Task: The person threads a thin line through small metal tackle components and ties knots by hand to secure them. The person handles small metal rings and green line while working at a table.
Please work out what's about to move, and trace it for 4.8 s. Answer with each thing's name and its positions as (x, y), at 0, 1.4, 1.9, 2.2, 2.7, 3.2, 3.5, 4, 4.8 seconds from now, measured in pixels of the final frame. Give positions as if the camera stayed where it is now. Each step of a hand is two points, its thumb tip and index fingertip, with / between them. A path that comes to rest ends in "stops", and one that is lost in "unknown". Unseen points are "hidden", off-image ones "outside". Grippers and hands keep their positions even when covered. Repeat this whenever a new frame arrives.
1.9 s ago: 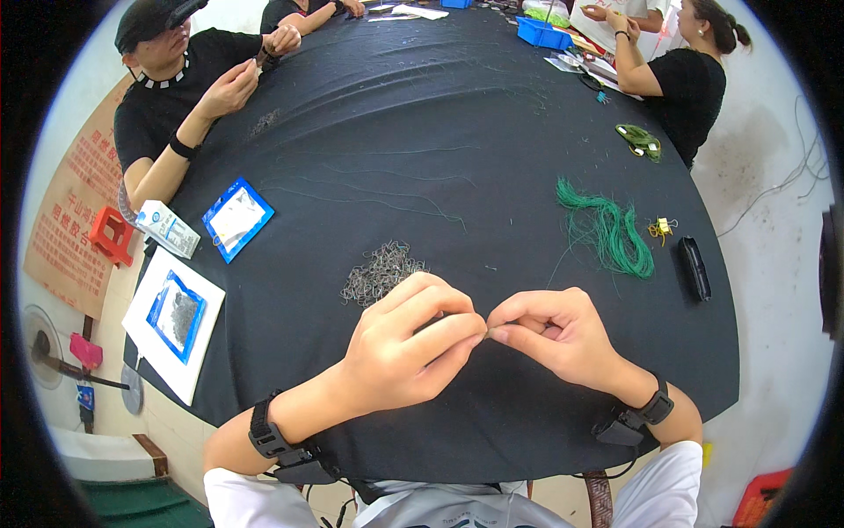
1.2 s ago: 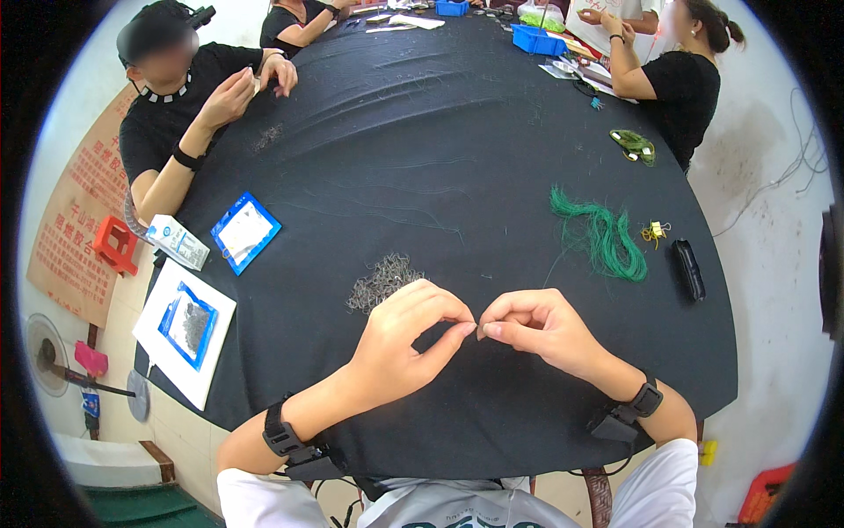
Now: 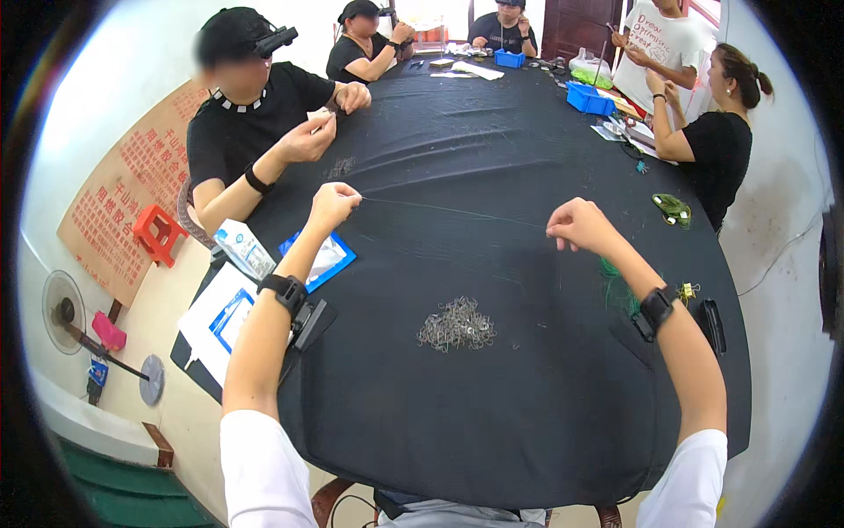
green line with metal tackle: (455, 211) (477, 212) stops
thin green line strand: hidden hidden (600, 328) (550, 348) (598, 347) (594, 351) (588, 348) (578, 349) (569, 344)
left hand: (361, 200)/(362, 201) (402, 252)/(399, 241) (471, 346)/(479, 331) (521, 374)/(522, 349) (511, 365)/(516, 357) (517, 375)/(518, 363) (518, 376)/(524, 359) (517, 379)/(522, 368) (515, 369)/(513, 366)
right hand: (552, 230)/(553, 235) (612, 313)/(609, 303) (599, 330)/(605, 326) (557, 368)/(563, 361) (542, 368)/(541, 362) (534, 377)/(535, 368) (535, 373)/(542, 356) (530, 379)/(539, 367) (566, 408)/(576, 382)

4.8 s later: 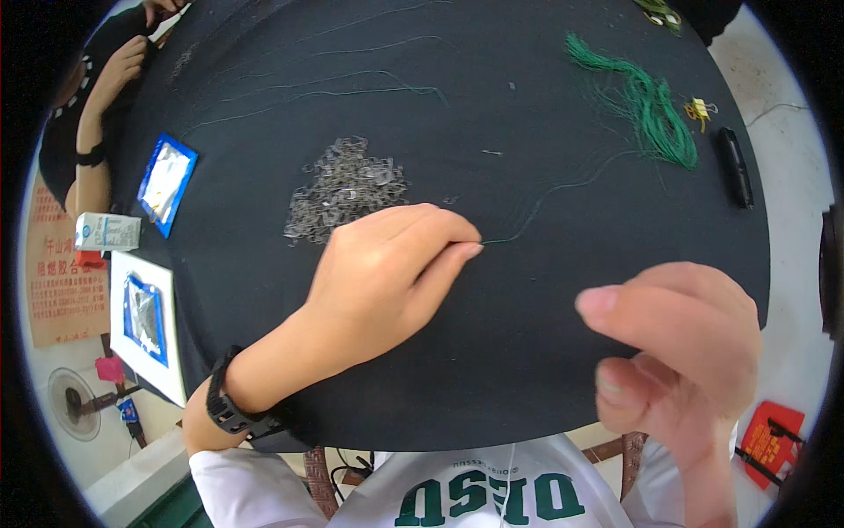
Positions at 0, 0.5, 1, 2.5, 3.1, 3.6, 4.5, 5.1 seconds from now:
thin green line strand: (554, 189) (538, 199) (519, 155) (557, 178) (557, 178) (556, 180) (566, 194) (584, 192)
small metal tackle ring: hidden hidden hidden hidden hidden (439, 242) (477, 250) (477, 252)
left hand: (464, 248)/(459, 243) (472, 256)/(466, 247) (406, 195)/(400, 188) (395, 214)/(395, 202) (415, 241)/(393, 232) (432, 248)/(421, 236) (464, 255)/(463, 239) (458, 257)/(455, 244)
right hand: (576, 366)/(598, 318) (609, 479)/(640, 513) unknown

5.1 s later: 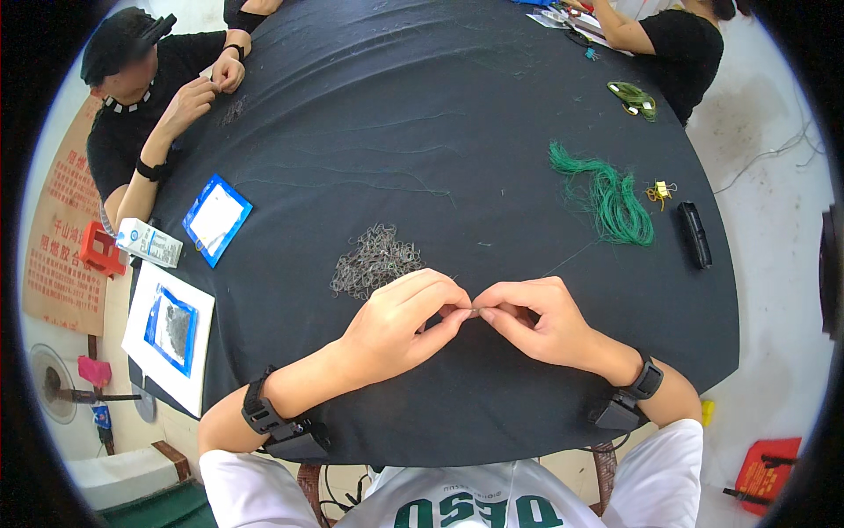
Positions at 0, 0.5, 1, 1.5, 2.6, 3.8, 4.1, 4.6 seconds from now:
thin green line strand: (551, 271) (562, 270) (566, 268) (566, 268) (568, 267) (566, 270) (479, 261) (462, 320)
small metal tackle ring: (475, 312) (474, 315) (475, 309) (472, 306) (473, 300) (466, 301) (487, 266) (486, 279)
left hand: (462, 314)/(461, 304) (461, 316)/(465, 305) (461, 313)/(467, 299) (460, 311)/(462, 301) (458, 308)/(462, 297) (454, 304)/(456, 299) (399, 233)/(408, 235) (286, 155)/(303, 159)
right hand: (487, 313)/(479, 308) (483, 313)/(477, 315) (484, 311)/(476, 309) (485, 311)/(478, 301) (487, 304)/(482, 296) (481, 309)/(478, 301) (499, 279)/(497, 268) (503, 283)/(494, 267)

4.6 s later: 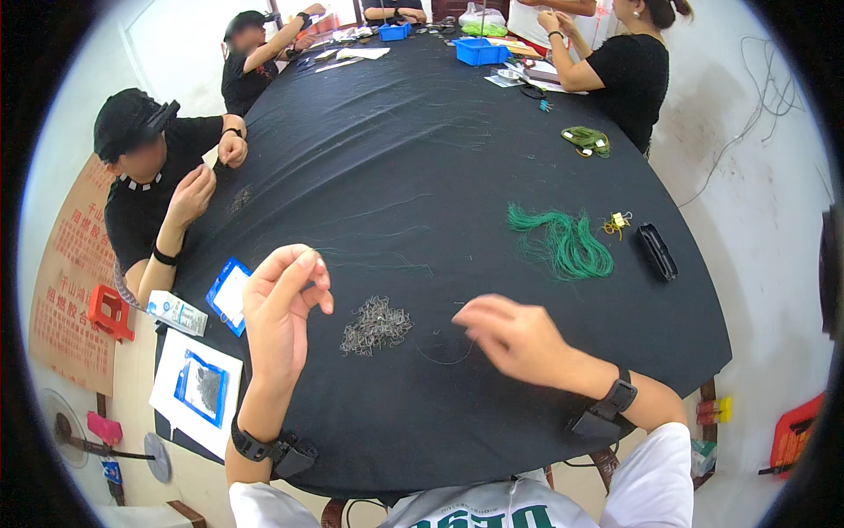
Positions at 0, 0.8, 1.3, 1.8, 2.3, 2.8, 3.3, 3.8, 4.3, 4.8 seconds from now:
thin green line strand: (442, 362) (436, 354) (444, 343) (440, 340) (439, 340) (440, 338) (448, 335) (451, 349) (455, 352) (458, 354)
small metal tackle ring: (461, 330) (457, 349) (444, 343) (439, 340) (438, 341) (438, 339) (434, 341) (446, 352) stops
left hand: (302, 254)/(314, 256) (400, 306)/(410, 311) (417, 331)/(431, 333) (419, 332)/(431, 337) (421, 335)/(435, 341) (424, 337)/(434, 343) (424, 345)/(434, 344) (426, 365)/(429, 355) stops
right hand: (476, 331)/(467, 320) (468, 352)/(469, 339) (462, 347)/(453, 328) (462, 349)/(448, 330) (462, 345)/(446, 328) (461, 345)/(450, 329) (473, 330)/(458, 313) (475, 348)/(451, 336) (470, 355)/(474, 344) (470, 353)/(473, 343)

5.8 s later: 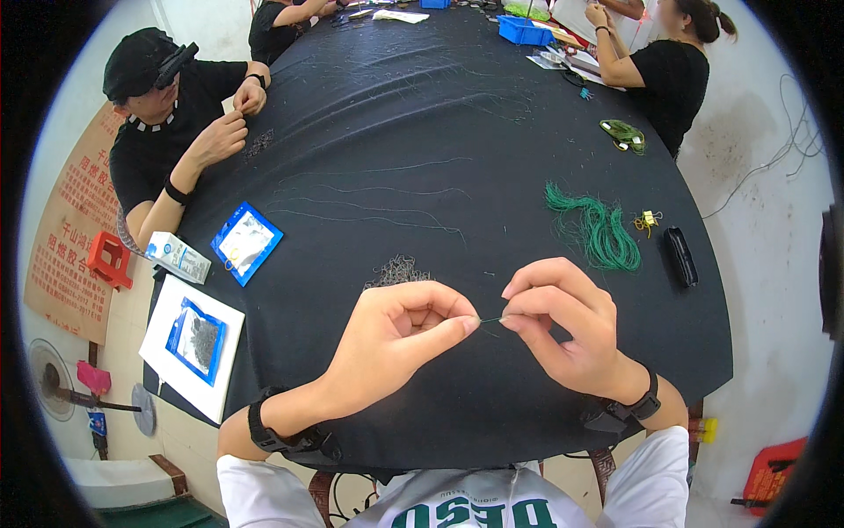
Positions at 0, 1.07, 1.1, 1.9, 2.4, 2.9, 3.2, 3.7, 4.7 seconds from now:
thin green line strand: (491, 321) (484, 323) (486, 324) (485, 315) (487, 307) (478, 308) (482, 303) (488, 306) (488, 291)
small metal tackle ring: (479, 321) (482, 330) (484, 330) (482, 324) (476, 310) (471, 306) (469, 301) (469, 299) (484, 321)
left hand: (467, 319)/(473, 318) (469, 328)/(478, 323) (471, 330)/(480, 324) (470, 331)/(481, 327) (460, 313)/(470, 307) (459, 310)/(466, 299) (454, 308)/(463, 299) (450, 306)/(451, 297) (464, 328)/(468, 318)
right hand: (506, 319)/(517, 314) (497, 330)/(493, 308) (498, 330)/(495, 310) (505, 329)/(499, 318) (506, 295)/(496, 291) (488, 328)/(479, 319) (485, 333)/(479, 322) (478, 349)/(480, 332) (505, 332)/(508, 318)

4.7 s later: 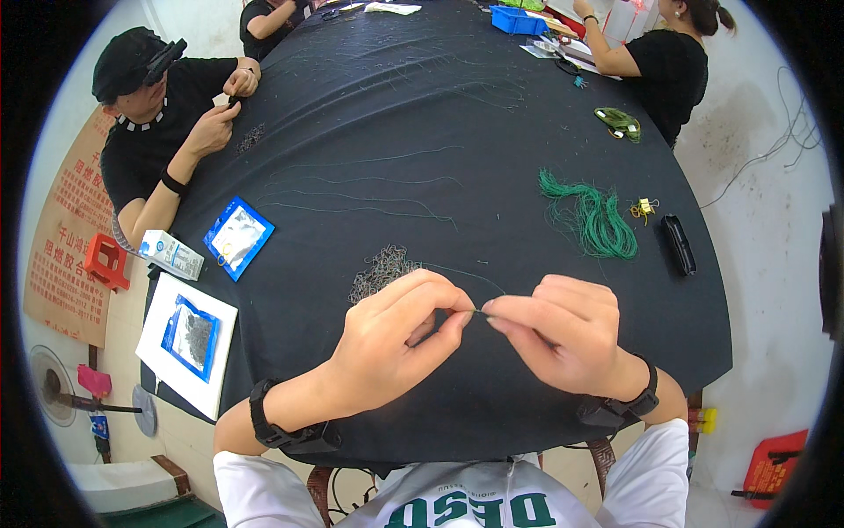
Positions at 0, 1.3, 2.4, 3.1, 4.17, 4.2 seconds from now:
thin green line strand: (480, 279) (497, 328) (480, 299) (487, 295) (475, 284) (475, 284)
right hand: (498, 320)/(500, 307) (494, 315)/(485, 312) (491, 334)/(490, 323) (497, 343)/(494, 328) (501, 323)/(494, 310) (500, 324)/(494, 311)

